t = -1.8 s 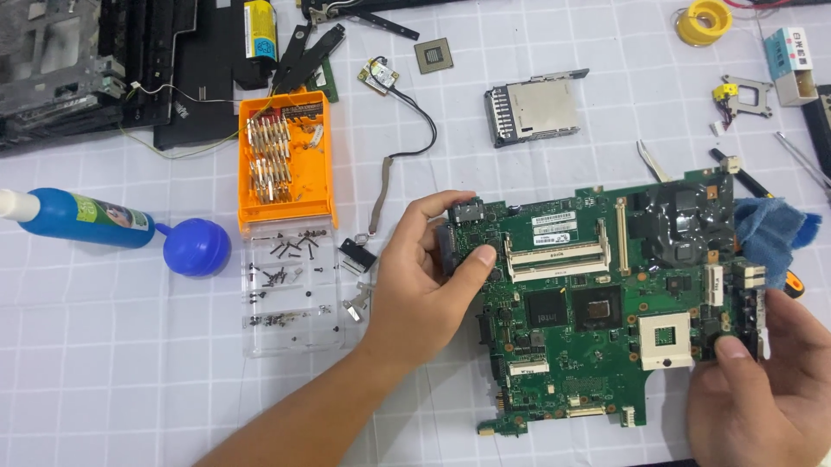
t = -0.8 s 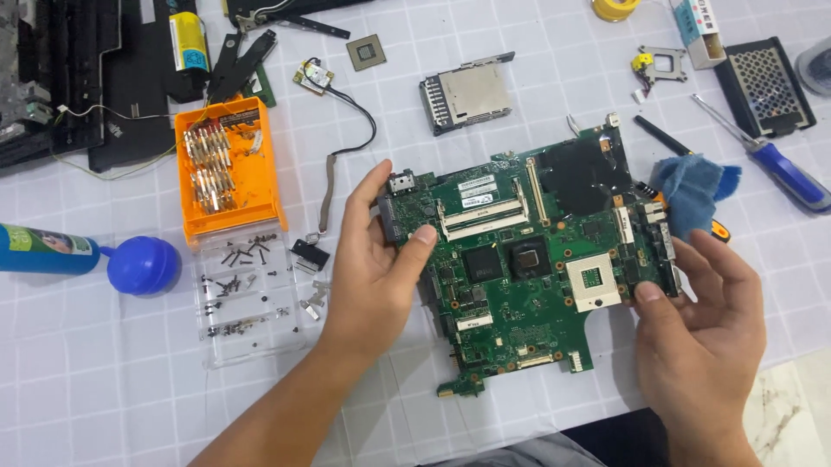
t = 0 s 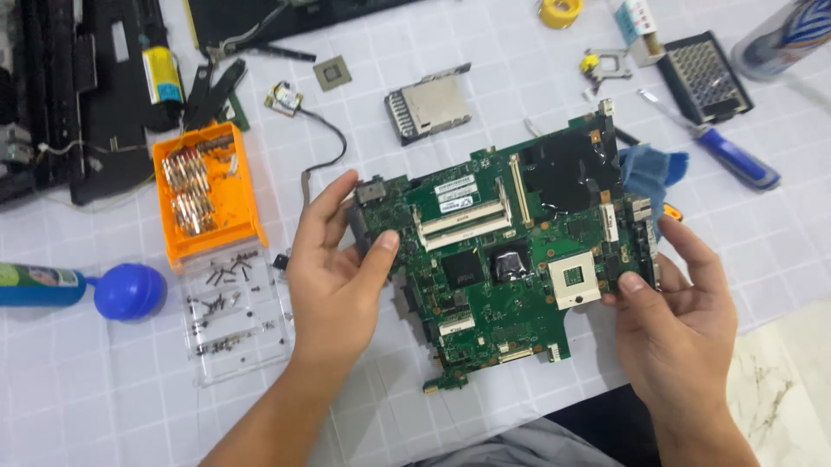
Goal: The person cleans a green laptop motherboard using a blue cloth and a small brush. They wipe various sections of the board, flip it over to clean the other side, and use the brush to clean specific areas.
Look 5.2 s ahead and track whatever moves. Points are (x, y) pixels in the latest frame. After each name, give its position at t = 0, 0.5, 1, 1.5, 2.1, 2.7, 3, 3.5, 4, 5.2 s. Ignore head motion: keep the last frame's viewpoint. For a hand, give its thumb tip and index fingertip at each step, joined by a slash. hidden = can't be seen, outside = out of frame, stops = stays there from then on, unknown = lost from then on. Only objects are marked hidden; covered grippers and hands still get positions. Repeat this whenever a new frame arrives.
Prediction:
green laptop motherboard: (510, 253) (556, 139) (558, 249) (495, 170) (476, 157) (477, 158) (474, 164) (477, 173) (479, 179) (498, 176)
left hand: (389, 237)/(354, 180) (322, 263)/(342, 182) (413, 258)/(440, 215) (390, 245)/(390, 202) (379, 241)/(380, 203) (378, 249)/(376, 208) (374, 243)/(371, 203) (340, 226)/(389, 199) (344, 244)/(386, 206) (355, 266)/(396, 228)
right hand: (631, 281)/(666, 222) (804, 89)/outside (764, 33)/(776, 49) (578, 67)/(596, 34) (608, 75)/(598, 43) (607, 82)/(604, 43) (598, 82)/(601, 45) (577, 81)/(570, 56) (572, 83)/(567, 58) (630, 80)/(626, 41)

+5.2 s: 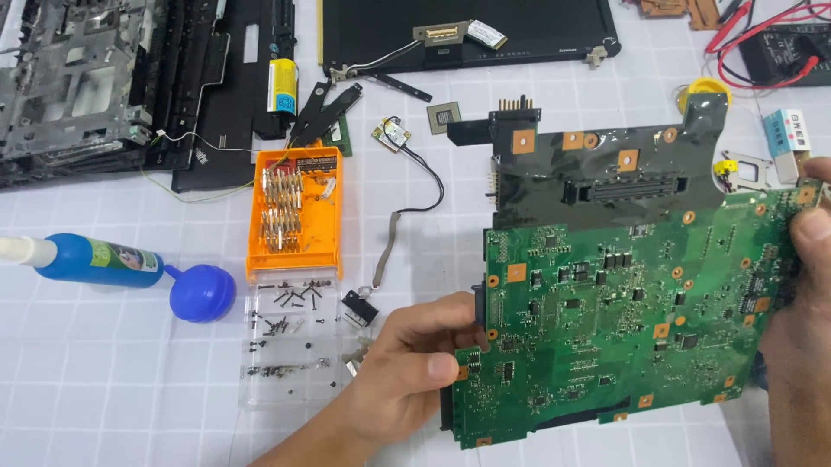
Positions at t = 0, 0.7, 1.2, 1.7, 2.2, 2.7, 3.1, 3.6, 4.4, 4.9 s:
green laptop motherboard: (621, 288) (595, 295) (584, 299) (588, 309) (587, 306) (574, 318) (566, 367) (578, 371) (588, 415) (573, 404)
left hand: (453, 361)/(498, 322) (451, 315)/(468, 291) (429, 306)/(439, 290) (433, 323)/(440, 305) (453, 323)/(458, 279) (455, 333)/(455, 283) (441, 367)/(446, 286) (457, 367)/(464, 305) (499, 342)/(510, 320) (577, 323)/(558, 301)
right hand: (803, 217)/(802, 167) (784, 225)/(793, 175) (821, 256)/(803, 191) (827, 272)/(827, 209) (817, 255)/(812, 202) outside (693, 410)/(755, 423) (722, 417)/(800, 453) (750, 427)/(714, 389) outside/(681, 454)

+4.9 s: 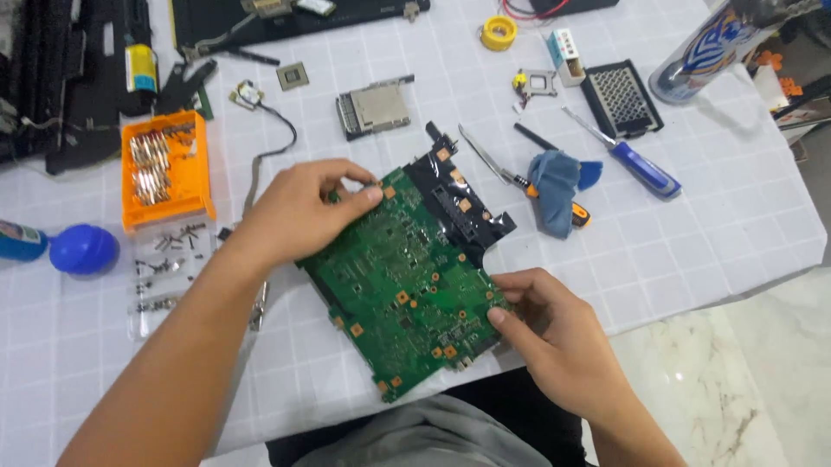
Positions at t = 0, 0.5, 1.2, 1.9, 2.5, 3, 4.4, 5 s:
blue cloth: (556, 189) (556, 189) (562, 174) (521, 189) (539, 201) (533, 251) (500, 256) (507, 246)
left hand: (380, 193)/(379, 190) (388, 198)/(379, 187) (454, 231)/(465, 220) (474, 181)/(487, 175) (465, 210)/(466, 196) (445, 225)/(443, 211) (447, 228)/(451, 183) (445, 231)/(450, 160)
right hand: (496, 311)/(491, 286) (526, 257)/(536, 233) (565, 201)/(569, 186) (553, 146)/(566, 132) (534, 185)/(546, 171) (508, 251)/(515, 237) (477, 253)/(471, 241) (483, 246)/(479, 233)

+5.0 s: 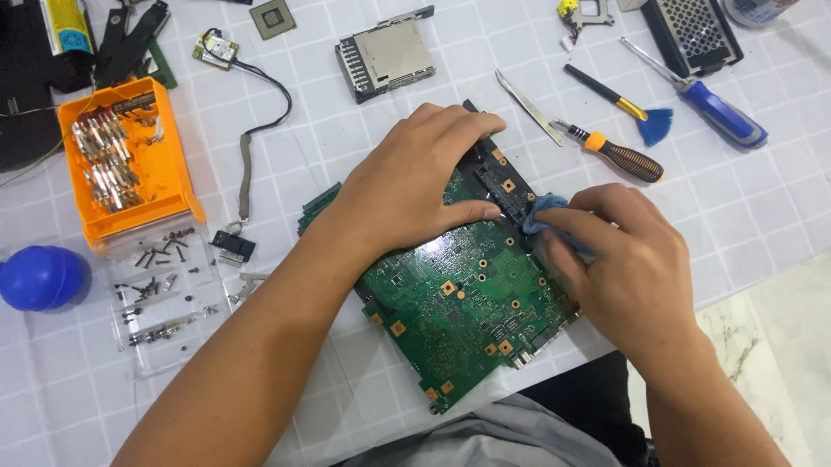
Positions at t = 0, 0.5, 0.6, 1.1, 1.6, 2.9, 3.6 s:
blue cloth: (551, 221) (536, 234) (543, 228) (565, 208) (516, 166) hidden (577, 228)
left hand: (496, 219)/(500, 127) (498, 219)/(499, 127) (497, 219)/(498, 128) (495, 220)/(498, 129) (497, 220)/(496, 130) (418, 175)/(482, 99) (413, 175)/(484, 100)
right hand: (542, 234)/(539, 219) (532, 245)/(525, 232) (538, 242)/(532, 225) (557, 218)/(550, 204) (507, 176)/(499, 160) (511, 200)/(504, 213) (589, 234)/(577, 215)

